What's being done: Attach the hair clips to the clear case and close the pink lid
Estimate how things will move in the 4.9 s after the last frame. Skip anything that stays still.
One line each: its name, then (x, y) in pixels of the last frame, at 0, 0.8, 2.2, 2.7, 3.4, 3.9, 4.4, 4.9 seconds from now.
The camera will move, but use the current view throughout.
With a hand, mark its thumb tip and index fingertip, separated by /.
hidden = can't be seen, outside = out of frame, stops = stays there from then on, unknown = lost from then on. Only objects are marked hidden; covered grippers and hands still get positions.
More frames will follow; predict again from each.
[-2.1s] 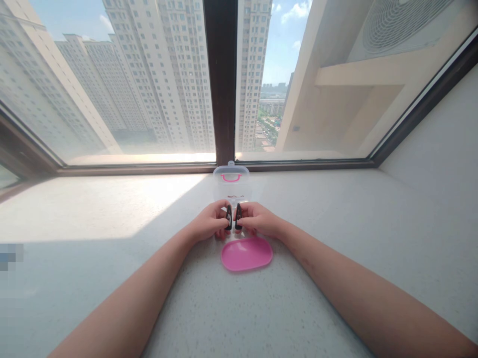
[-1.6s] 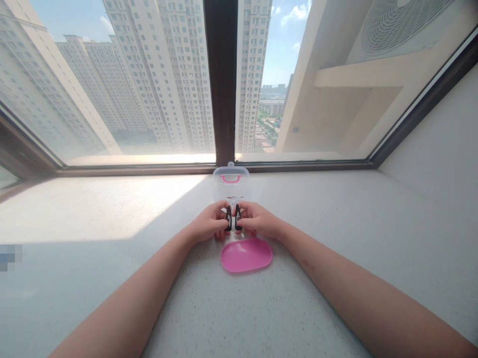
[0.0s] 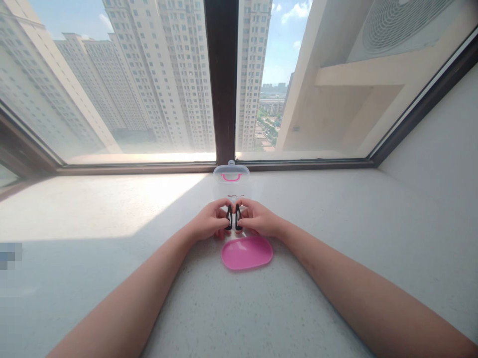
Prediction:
left hand: (228, 225)/(234, 213) (235, 222)/(233, 212) (238, 214)/(232, 212) (237, 216)/(232, 212) (238, 217)/(232, 212) (238, 218)/(231, 213) (228, 222)/(230, 208) (232, 221)/(231, 212)
right hand: (237, 225)/(234, 213) (236, 222)/(236, 212) (233, 219)/(234, 221) (233, 218)/(236, 221) (236, 215)/(235, 221) (237, 226)/(236, 222) (237, 220)/(239, 218) (240, 222)/(237, 215)

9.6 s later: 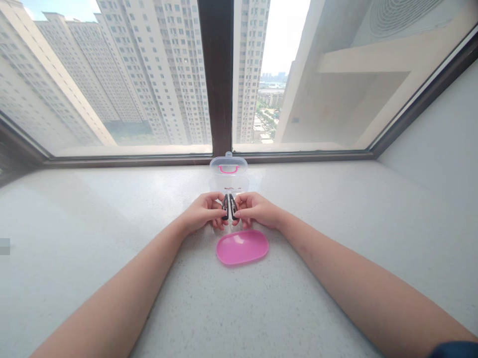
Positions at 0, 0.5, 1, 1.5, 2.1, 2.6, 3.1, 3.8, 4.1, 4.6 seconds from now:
right hand: (235, 217)/(237, 212) (235, 217)/(238, 211) (235, 216)/(234, 207) (239, 216)/(229, 204) (238, 216)/(227, 204) (236, 216)/(234, 209) (229, 215)/(235, 217) (227, 214)/(235, 217) (228, 214)/(235, 216) (230, 201)/(236, 208)

